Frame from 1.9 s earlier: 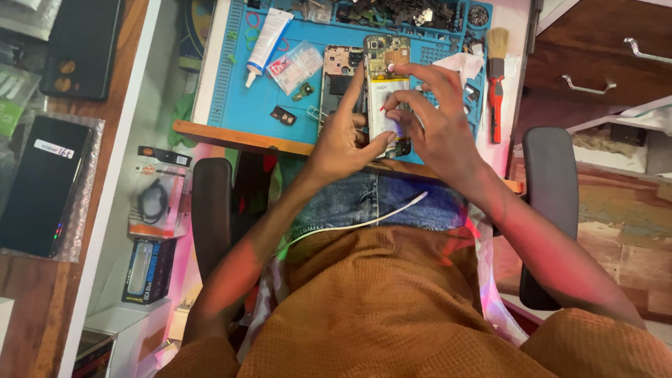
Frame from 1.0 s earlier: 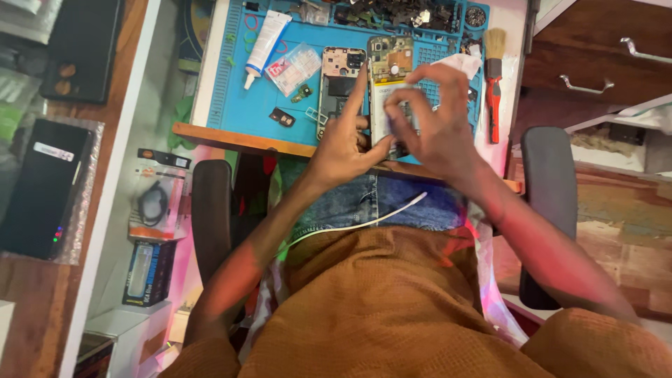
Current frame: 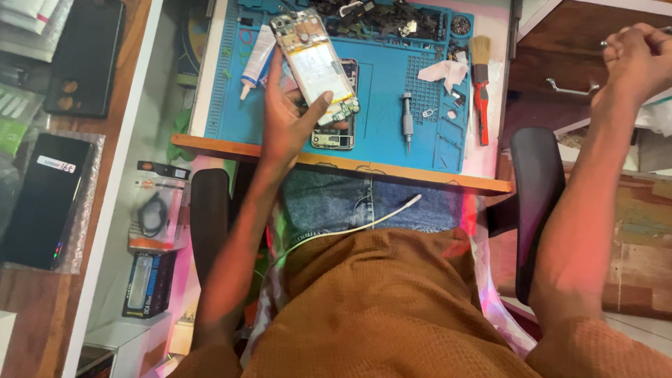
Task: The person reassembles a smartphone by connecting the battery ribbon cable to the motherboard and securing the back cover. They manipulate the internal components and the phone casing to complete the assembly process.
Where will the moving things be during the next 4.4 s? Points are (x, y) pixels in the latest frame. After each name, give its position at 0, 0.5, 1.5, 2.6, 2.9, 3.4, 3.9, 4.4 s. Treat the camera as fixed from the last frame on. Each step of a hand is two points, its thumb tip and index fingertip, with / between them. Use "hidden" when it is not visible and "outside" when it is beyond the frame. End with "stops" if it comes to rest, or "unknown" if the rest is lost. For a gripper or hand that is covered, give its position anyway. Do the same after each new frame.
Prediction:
opened smartphone with exposed battery: (314, 66) (273, 48) (279, 59) (272, 69) (270, 70) (277, 69) (331, 91) (344, 101)
silver phone mid-frame: (338, 113) (338, 113) (338, 113) (336, 103) (339, 97) (349, 64) (385, 54) (363, 95)
dark grey phone back cover: hidden hidden hidden (332, 107) (320, 115) stops
grey precision screwdriver: (407, 118) (407, 118) (387, 103) (397, 101) (400, 101) (408, 100) (426, 95) (404, 113)
left hand: (329, 96)/(280, 39) (294, 76)/(237, 38) (273, 68)/(248, 27) (257, 66)/(256, 43) (255, 65)/(251, 43) (263, 66)/(255, 42) (296, 83)/(328, 57) (327, 98)/(326, 72)
right hand: (632, 25)/(641, 24) (561, 27)/(553, 37) (349, 123)/(368, 126) (366, 122)/(378, 119) (370, 117)/(378, 118) (383, 94)/(389, 96) (392, 88)/(402, 97) (373, 115)/(379, 126)

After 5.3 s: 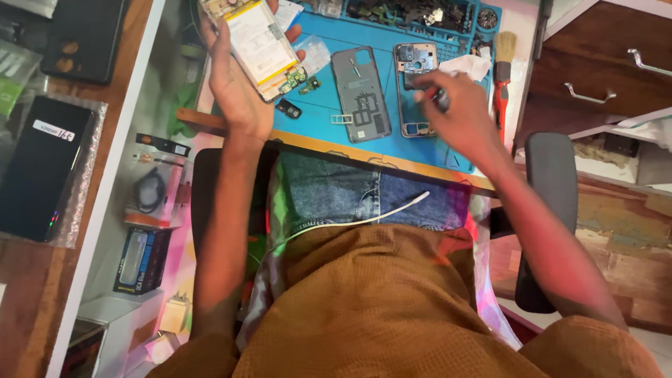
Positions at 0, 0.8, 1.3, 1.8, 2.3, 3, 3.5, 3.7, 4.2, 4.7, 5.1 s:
opened smartphone with exposed battery: (255, 40) (259, 41) (247, 33) (259, 36) (331, 61) (333, 63) (334, 64) (334, 63) (333, 63) (337, 62) (348, 56)
small black speaker module: (289, 108) (289, 108) (289, 108) (347, 91) (376, 105) (359, 119) (360, 119) (363, 118) (369, 113) (370, 115) (377, 105)
grey precision screwdriver: (442, 101) (452, 112) (454, 102) stops
left hand: (218, 28)/outside (222, 28)/(233, 3) (198, 23)/outside (224, 38)/outside (326, 76)/(315, 25) (332, 82)/(321, 32) (347, 104)/(319, 32) (360, 119)/(311, 33) (360, 127)/(303, 32) (365, 122)/(300, 40) (367, 106)/(312, 38)
right hand: (420, 99)/(417, 85) (450, 89)/(464, 67) (304, 124)/(306, 107) (339, 106)/(334, 89) (396, 99)/(390, 87) (375, 114)/(372, 104) (372, 115)/(372, 98) (373, 116)/(374, 101) (392, 95)/(381, 80) (385, 110)/(382, 83) (401, 91)/(392, 66)

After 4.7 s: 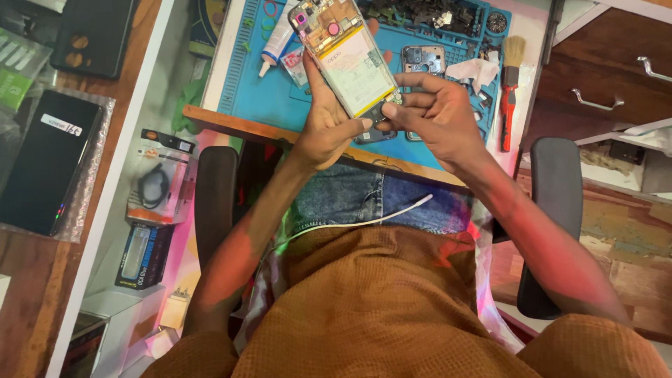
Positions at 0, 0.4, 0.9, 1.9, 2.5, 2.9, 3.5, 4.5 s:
opened smartphone with exposed battery: (345, 60) (356, 54) (360, 57) (346, 57) (335, 72) (338, 67) (352, 63) (354, 69)
left hand: (371, 120)/(309, 37) (374, 104)/(321, 36) (378, 109)/(330, 36) (369, 110)/(316, 34) (370, 116)/(326, 53) (363, 120)/(311, 53) (360, 114)/(321, 52) (393, 119)/(313, 55)
right hand: (391, 109)/(389, 82) (408, 90)/(400, 66) (398, 103)/(397, 73) (389, 115)/(391, 73) (380, 125)/(377, 90) (384, 117)/(386, 82) (397, 101)/(393, 73) (404, 122)/(420, 79)

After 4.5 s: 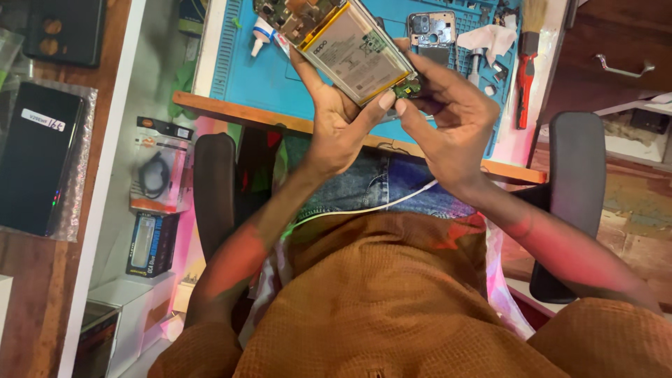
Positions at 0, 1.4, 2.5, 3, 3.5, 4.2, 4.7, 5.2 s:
left hand: (387, 100)/(298, 32) (391, 101)/(312, 43) (389, 100)/(298, 42) (387, 101)/(302, 46) (384, 95)/(305, 33) (381, 96)/(305, 30) (379, 89)/(307, 29) (381, 85)/(311, 29)
right hand: (399, 103)/(414, 53) (399, 103)/(413, 62) (398, 101)/(410, 56) (399, 98)/(408, 54) (392, 99)/(400, 47) (391, 101)/(401, 50) (388, 104)/(398, 53) (390, 103)/(397, 54)

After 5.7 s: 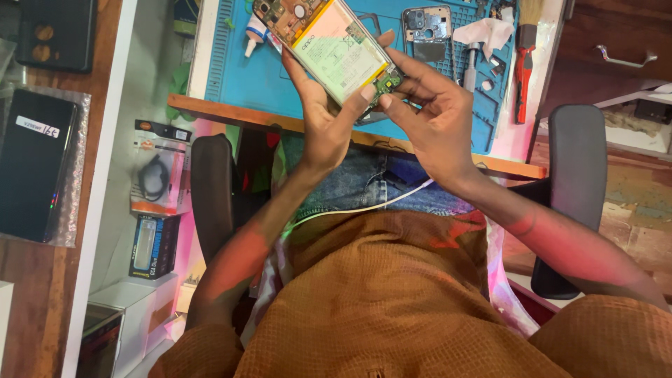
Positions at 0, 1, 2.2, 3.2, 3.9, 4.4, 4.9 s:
opened smartphone with exposed battery: (330, 44) (329, 43) (330, 45) (333, 44) (333, 48) (333, 44) (345, 51)
left hand: (370, 86)/(299, 26) (371, 87)/(298, 29) (375, 87)/(304, 28) (376, 88)/(304, 31) (380, 99)/(295, 42) (376, 93)/(293, 27) (380, 89)/(303, 15)
right hand: (383, 99)/(390, 49) (383, 101)/(389, 51) (386, 97)/(390, 51) (389, 95)/(391, 56) (387, 95)/(391, 56) (384, 96)/(386, 53) (396, 105)/(412, 91)

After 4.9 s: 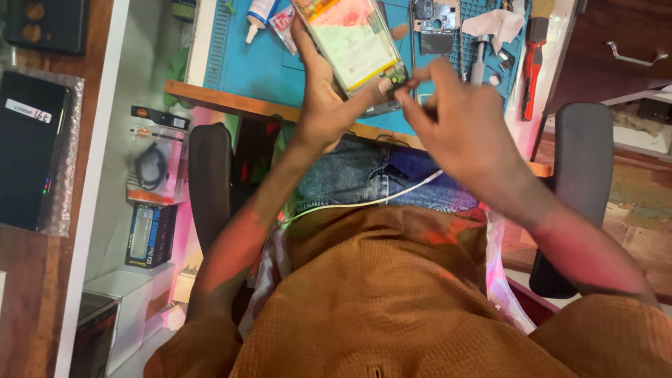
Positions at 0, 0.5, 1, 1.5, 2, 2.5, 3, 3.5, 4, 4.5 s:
opened smartphone with exposed battery: (350, 40) (356, 35) (355, 40) (350, 34) (359, 36) (358, 33) (358, 35) (363, 36) (349, 33) (348, 33)
small black speaker module: hidden hidden hidden (393, 76) (373, 94) (371, 96) (372, 99) (380, 101) (374, 90) (375, 93)
left hand: (385, 80)/(307, 0) (388, 91)/(323, 0) (382, 78)/(331, 0) (332, 49)/outside (337, 54)/(324, 7) (352, 86)/(324, 6) (347, 94)/(323, 2) (364, 109)/(322, 16) (358, 98)/(303, 14) (370, 92)/(299, 7)
right hand: (402, 97)/(418, 83) (394, 182)/(398, 184) (392, 179)/(398, 172) (416, 69)/(409, 62) (390, 85)/(388, 75) (388, 86)/(385, 71) (386, 87)/(384, 69) (389, 84)/(406, 51) (393, 82)/(378, 56) (389, 89)/(378, 68)

